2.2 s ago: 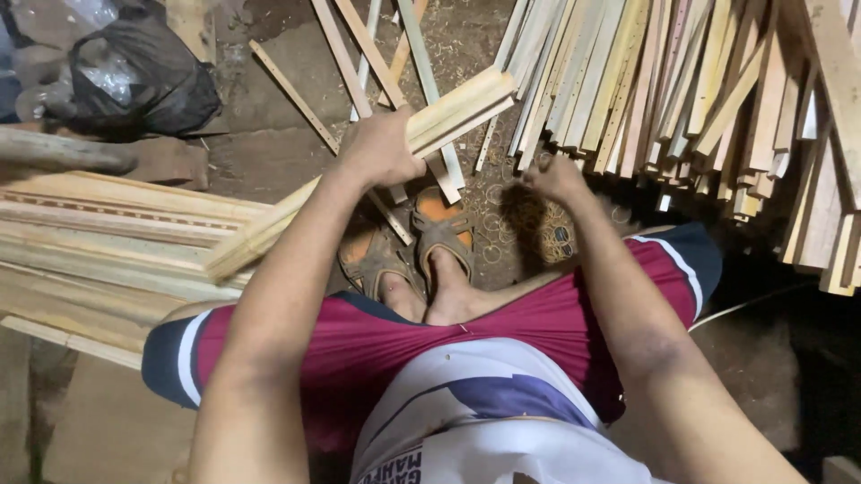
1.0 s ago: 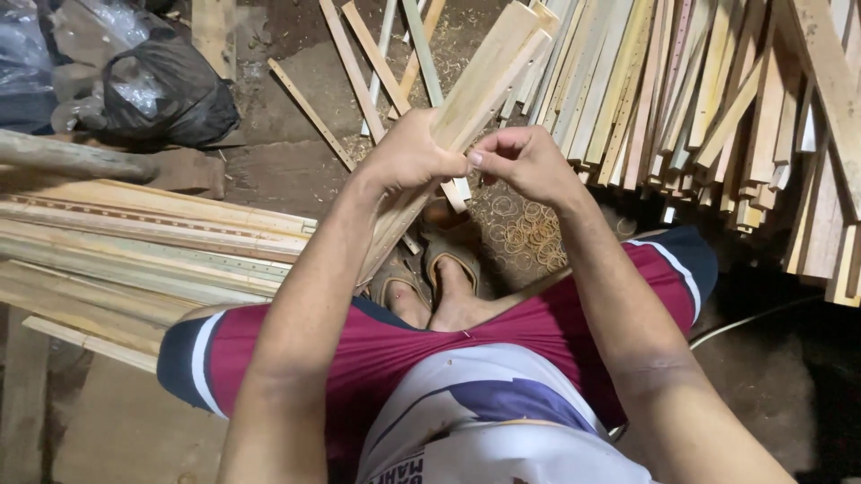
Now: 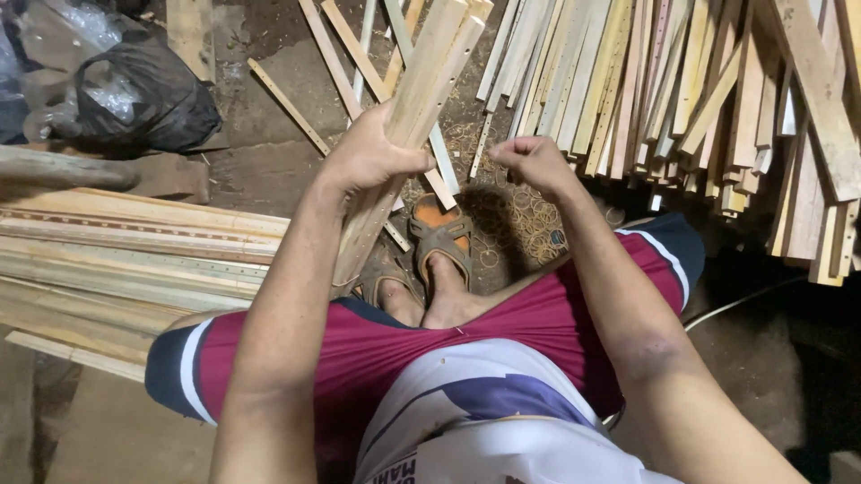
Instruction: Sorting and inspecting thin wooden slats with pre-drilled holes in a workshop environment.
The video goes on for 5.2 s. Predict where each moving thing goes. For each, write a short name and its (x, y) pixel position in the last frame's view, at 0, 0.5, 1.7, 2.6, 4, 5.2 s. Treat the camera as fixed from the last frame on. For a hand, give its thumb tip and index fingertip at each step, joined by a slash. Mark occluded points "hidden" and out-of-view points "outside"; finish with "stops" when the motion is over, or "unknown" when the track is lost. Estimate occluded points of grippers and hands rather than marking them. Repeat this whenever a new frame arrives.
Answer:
thick bundle of wooden slats: (401, 134) (419, 124) (272, 142) (122, 310) hidden hidden
left hand: (439, 172)/(428, 132) (459, 162)/(448, 129) (228, 99)/(249, 113) (172, 283)/(124, 322) (395, 81)/(403, 98) (394, 97)/(403, 114)
right hand: (493, 156)/(493, 158) (465, 111)/(461, 115) (445, 154)/(415, 157) (274, 322)/(285, 319) (494, 157)/(495, 161) (552, 135)/(563, 130)

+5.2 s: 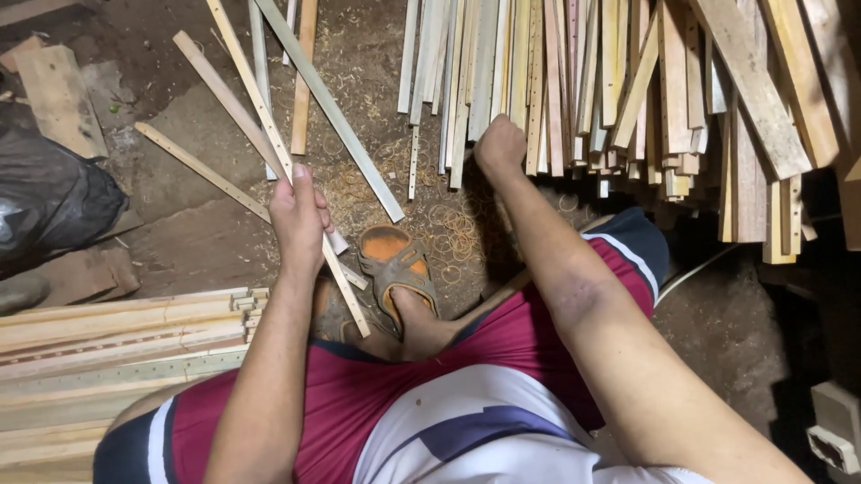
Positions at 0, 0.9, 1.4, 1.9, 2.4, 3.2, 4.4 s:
pale drilled wooden slat: (285, 161) (293, 149) (300, 172) (290, 167) (297, 163) (292, 171) (294, 174)
yellowish drilled wooden slat: (519, 60) (447, 73) (313, 148) (299, 166) stops
left hand: (294, 170)/(311, 179) (293, 156)/(317, 148) (294, 162)/(307, 152) (302, 166)/(310, 173) (304, 165)/(312, 173) (304, 169)/(307, 171) (314, 173)/(307, 170)
right hand: (483, 144)/(493, 137) (452, 174)/(448, 152) (377, 271)/(360, 234) (477, 140)/(486, 134) (522, 145)/(538, 135) (493, 157)/(508, 142) (467, 128)/(483, 124)

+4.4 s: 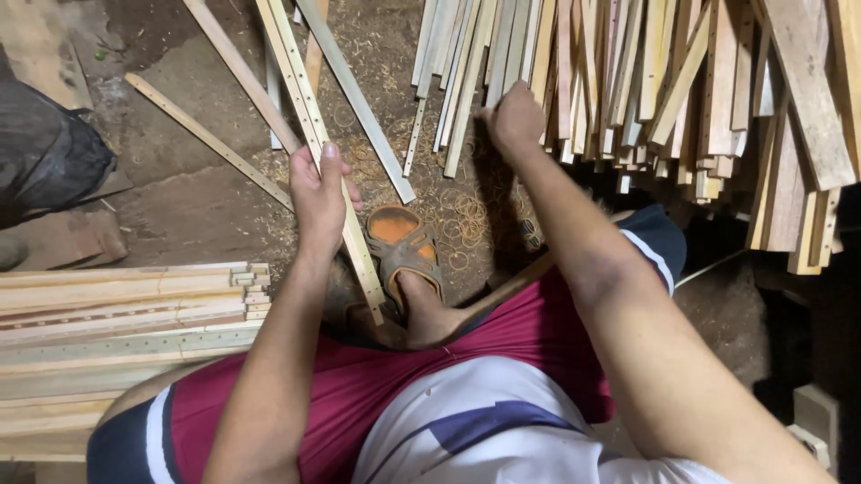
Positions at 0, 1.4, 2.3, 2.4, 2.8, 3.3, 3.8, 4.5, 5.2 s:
pale drilled wooden slat: (311, 145) (313, 138) (309, 127) (309, 125) (318, 137) (323, 153) (331, 164) (323, 170) (312, 171)
yellowish drilled wooden slat: (319, 134) (322, 130) (319, 119) (318, 115) (326, 128) (330, 143) (337, 153) (330, 158) (316, 157)
tan wooden slat: hidden hidden hidden hidden hidden (510, 121) (463, 120) (443, 126) (499, 66)
wide wooden plank: (805, 81) (805, 81) (823, 73) (827, 70) hidden hidden hidden hidden hidden
left hand: (329, 146)/(320, 141) (335, 150)/(328, 147) (336, 147)/(328, 146) (337, 148)/(328, 145) (339, 153)/(331, 151) (340, 157)/(336, 153) (340, 154)/(346, 160) (334, 160)/(336, 163) (306, 160)/(329, 174)
right hand: (486, 107)/(503, 104) (501, 102)/(508, 95) outside outside (685, 9)/(696, 20) (508, 86)/(477, 91) (462, 150)/(458, 147) (435, 163)/(444, 145) (366, 251)/(356, 252)

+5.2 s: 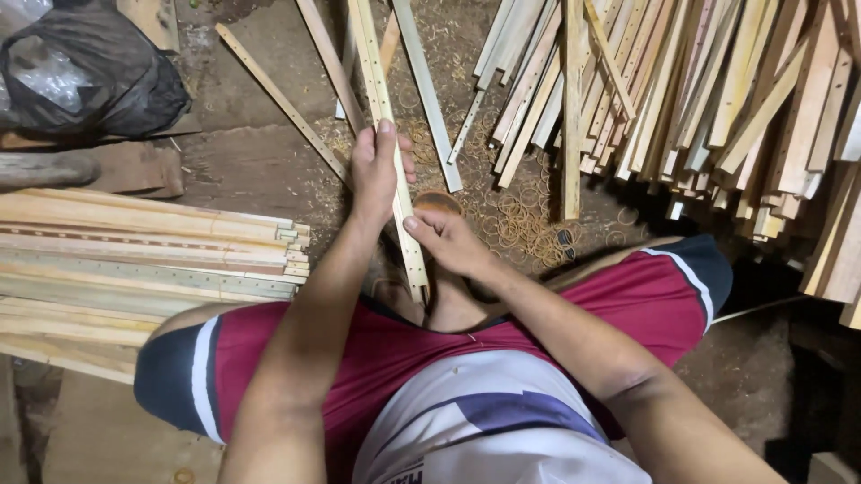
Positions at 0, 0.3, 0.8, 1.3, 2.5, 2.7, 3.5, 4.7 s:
pale drilled wooden slat: (379, 128) (314, 111) (280, 114) (298, 108) (358, 105) (376, 105) (432, 66) (358, 43)
yellowish drilled wooden slat: (386, 114) (318, 94) (282, 101) (301, 95) (362, 90) (383, 86) (446, 44) (366, 19)
orange-brown drilled wooden slat: (389, 43) (389, 43) (389, 43) (389, 43) (434, 119) (442, 124) (460, 43) (386, 26)
grey-green wooden slat: (424, 81) (408, 66) (424, 59) (462, 31) stops
left hand: (380, 113)/(396, 133) (311, 93)/(331, 109) (282, 102)/(302, 118) (304, 99)/(320, 112) (359, 88)/(376, 108) (381, 85)/(397, 108) (443, 38)/(445, 64) (368, 29)/(391, 46)
right hand: (413, 216)/(402, 216) (414, 117)/(435, 110) (417, 62)/(422, 74) (383, 57)/(403, 63) (454, 206)/(456, 204) (454, 202)/(453, 204) (489, 239)/(481, 212) (427, 244)/(421, 214)

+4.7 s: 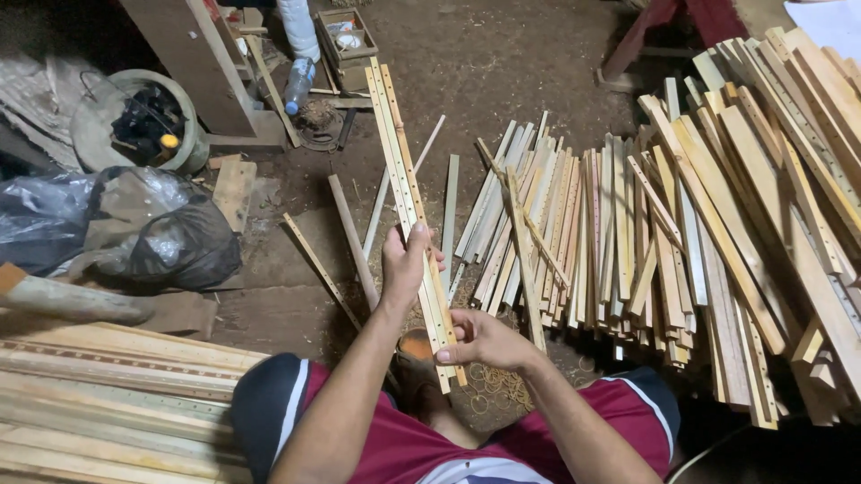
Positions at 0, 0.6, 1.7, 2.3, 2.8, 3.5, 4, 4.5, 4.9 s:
pale drilled wooden slat: (406, 229) (387, 220) (390, 222) (387, 218) (380, 213) (384, 213) (394, 212) stops
yellowish drilled wooden slat: (413, 218) (394, 209) (397, 214) (394, 212) (388, 210) (392, 211) (403, 209) stops
orange-brown drilled wooden slat: (422, 222) (402, 213) (406, 216) (402, 212) (396, 208) (400, 209) (411, 208) stops
left hand: (417, 221)/(424, 231) (398, 208)/(406, 217) (403, 213)/(403, 218) (401, 214)/(406, 222) (396, 207)/(394, 213) (400, 210)/(398, 213) (414, 214)/(412, 217) stops
right hand: (440, 359)/(434, 339) (443, 382)/(438, 296) (435, 391)/(416, 339) (437, 346)/(433, 314) (437, 386)/(426, 315) (440, 374)/(433, 315) (434, 357)/(449, 358) (432, 358)/(437, 357) (431, 359)/(444, 359)

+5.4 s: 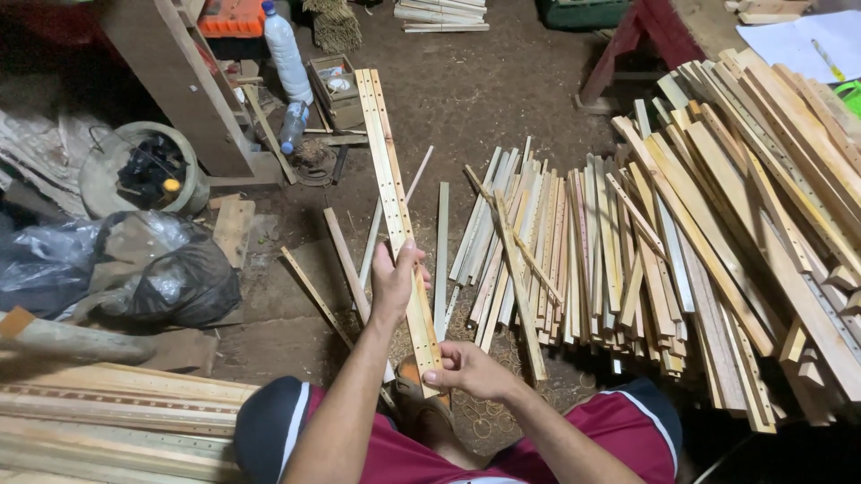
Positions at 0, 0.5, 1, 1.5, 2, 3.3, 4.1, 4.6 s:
pale drilled wooden slat: (391, 233) (394, 231) (397, 232) (398, 232) (399, 231) (325, 249) (241, 341) (267, 312)
yellowish drilled wooden slat: (400, 231) (402, 231) (405, 231) (407, 231) (407, 231) (336, 247) (250, 335) (275, 307)
orange-brown drilled wooden slat: (408, 230) (410, 230) (413, 231) (415, 231) (415, 230) (345, 244) (259, 329) (284, 303)
left hand: (411, 239)/(399, 237) (413, 239)/(407, 244) (415, 240)/(410, 244) (418, 241)/(412, 245) (418, 241)/(410, 245) (354, 279)/(354, 288) (264, 338)/(279, 340) (282, 316)/(298, 321)
right hand: (426, 378)/(432, 377) (425, 379)/(432, 378) (426, 379)/(445, 377) (426, 380)/(436, 378) (426, 379)/(436, 379) (386, 435)/(385, 416) outside/(328, 471) (333, 475)/(332, 453)

